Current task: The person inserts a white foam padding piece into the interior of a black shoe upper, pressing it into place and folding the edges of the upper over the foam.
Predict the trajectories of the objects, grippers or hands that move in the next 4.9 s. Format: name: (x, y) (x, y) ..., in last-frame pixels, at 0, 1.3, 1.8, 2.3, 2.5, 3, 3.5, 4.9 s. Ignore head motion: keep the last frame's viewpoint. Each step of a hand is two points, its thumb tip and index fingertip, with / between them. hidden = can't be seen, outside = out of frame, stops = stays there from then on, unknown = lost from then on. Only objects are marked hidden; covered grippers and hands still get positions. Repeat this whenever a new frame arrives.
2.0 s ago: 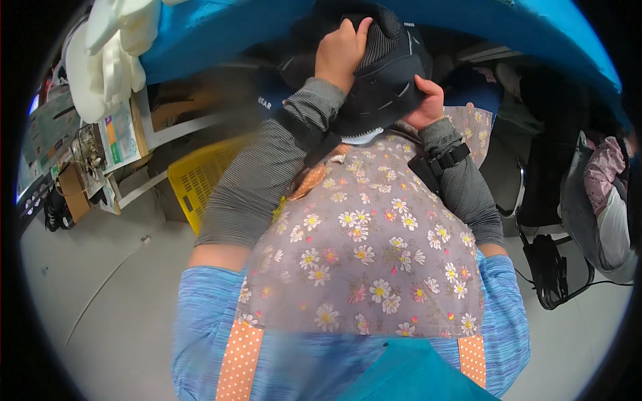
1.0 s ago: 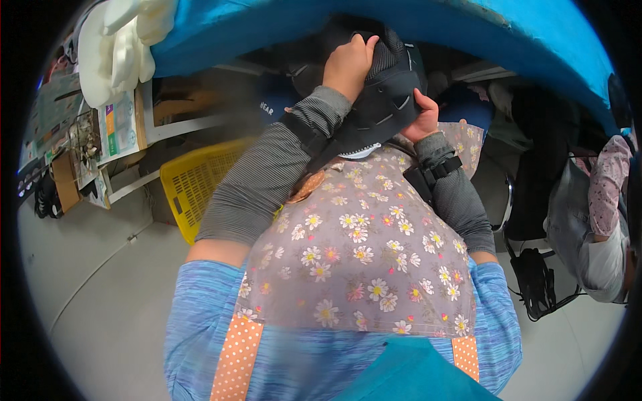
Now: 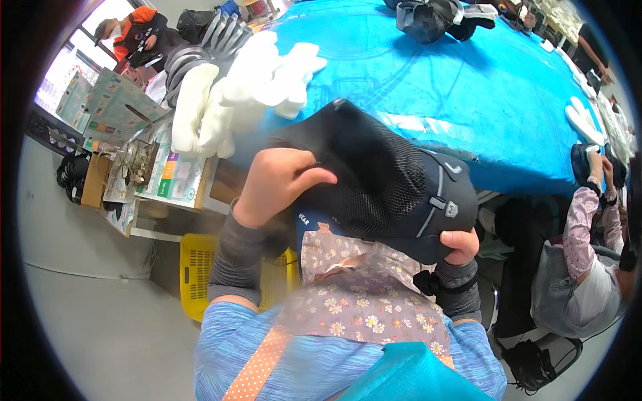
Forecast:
black shoe upper with mesh lining and white trim: (386, 182) (433, 248) (426, 252) (431, 241) (438, 241) (439, 256) (434, 245) (416, 243)
left hand: (333, 178)/(298, 175) (445, 214)/(444, 201) (429, 221)/(424, 210) (423, 199)/(426, 184) (423, 259)/(427, 231) (405, 297)/(395, 280) (401, 287)/(414, 250) (397, 207)/(393, 201)
right hand: (449, 239)/(433, 186) (435, 272)/(422, 239) (430, 271)/(419, 242) (428, 267)/(419, 243) (427, 267)/(418, 245) (435, 270)/(427, 250) (458, 260)/(449, 244) (419, 248)/(416, 230)

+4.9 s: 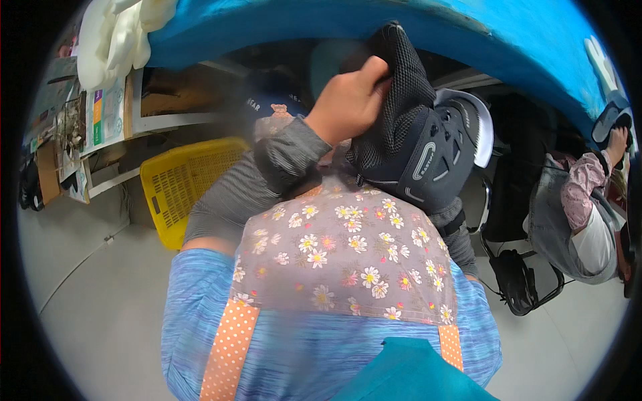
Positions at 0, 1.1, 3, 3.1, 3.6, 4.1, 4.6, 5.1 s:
black shoe upper with mesh lining and white trim: (416, 135) (432, 154) (441, 174) (443, 174) (448, 83) (418, 75) (427, 105) (421, 127)
left hand: (390, 84)/(384, 74) (414, 97)/(418, 79) (397, 206)/(412, 191) (395, 207)/(409, 192) (378, 69)/(421, 61) (331, 60)/(390, 49) (351, 80)/(394, 78) (361, 89)/(399, 95)
right hand: (419, 142)/(414, 114) (427, 162)/(430, 136) (429, 178)/(444, 157) (430, 180)/(445, 159) (471, 144)/(502, 123) (473, 118)/(479, 117) (467, 135)/(470, 129) (461, 149)/(468, 135)

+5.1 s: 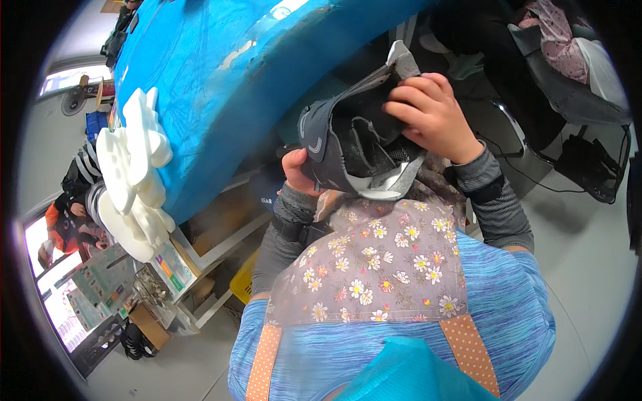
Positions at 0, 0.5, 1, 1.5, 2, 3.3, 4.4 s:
black shoe upper with mesh lining and white trim: (359, 135) (367, 134) (397, 123) (398, 124) (395, 134) (388, 129) (371, 160)
left hand: (297, 151)/(327, 126) (316, 142)/(349, 129) (360, 134)/(347, 115) (367, 128)/(356, 116) (375, 127)/(358, 116) (368, 125)/(350, 114) (351, 169)/(334, 127)
right hand: (410, 115)/(396, 104) (396, 136)/(406, 126) (366, 165)/(370, 158) (375, 136)/(370, 144) (383, 135)/(381, 144) (375, 149)/(373, 147) (377, 139)/(365, 129)

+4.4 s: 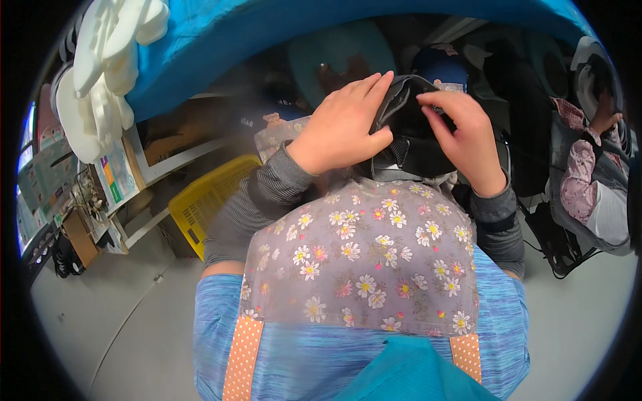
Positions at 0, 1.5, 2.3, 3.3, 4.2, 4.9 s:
black shoe upper with mesh lining and white trim: (411, 128) (395, 146) (387, 150) (386, 145) stops
left hand: (382, 126)/(386, 74) (357, 128)/(377, 92) (363, 125)/(378, 100) (364, 112)/(370, 100) (372, 115)/(381, 99) (386, 110)/(377, 98)
right hand: (429, 111)/(425, 95) (388, 117)/(399, 120) (388, 119)/(398, 123) (396, 126)/(417, 129) (397, 132)/(408, 124) (407, 110)/(417, 107)

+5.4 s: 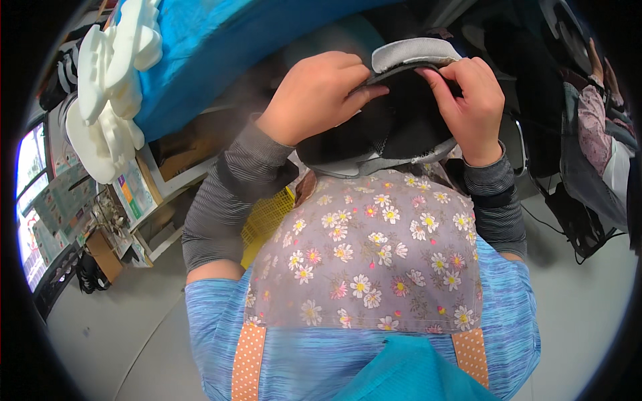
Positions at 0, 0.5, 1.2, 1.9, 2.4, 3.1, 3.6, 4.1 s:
black shoe upper with mesh lining and white trim: (391, 115) (412, 38) (455, 86) (389, 103) (391, 109) (390, 106) (406, 127) (405, 126)
left hand: (379, 96)/(367, 81) outside/(323, 35) (464, 99)/(479, 73) (439, 130)/(444, 122) (426, 141)/(423, 140) (428, 128)/(429, 126) (433, 105)/(424, 103) (433, 109)/(425, 106)
right hand: (426, 72)/(443, 75) (498, 47)/(540, 40) (511, 100)/(510, 62) (467, 118)/(458, 88) (465, 121)/(455, 91) (462, 122)/(453, 90) (455, 119)/(447, 101) (450, 113)/(447, 99)

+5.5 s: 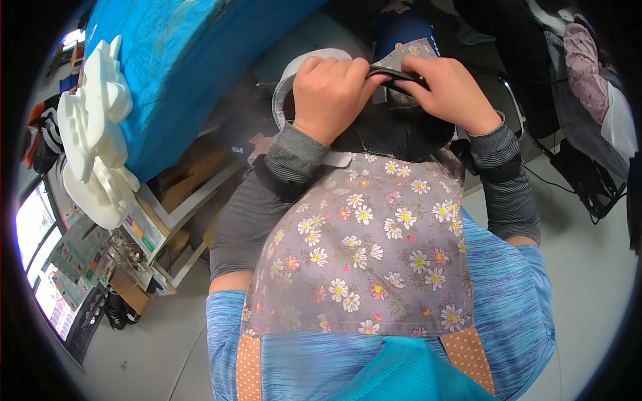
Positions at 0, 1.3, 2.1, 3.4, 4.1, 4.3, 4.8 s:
black shoe upper with mesh lining and white trim: (373, 115) (363, 104) (361, 95) (200, 125) (230, 186) (233, 181) (259, 176)
left hand: (380, 79)/(358, 78) (314, 73)/(297, 74) (318, 60)/(287, 74) (207, 58)/(223, 33) (197, 76)/(188, 71) (229, 76)/(199, 58) (180, 77)/(191, 59)
right hand: (404, 80)/(404, 69) (395, 80)/(403, 70) (410, 68)/(404, 52) (255, 84)/(265, 36) (271, 93)/(280, 64) (304, 111)/(268, 68) (273, 100)/(269, 50)

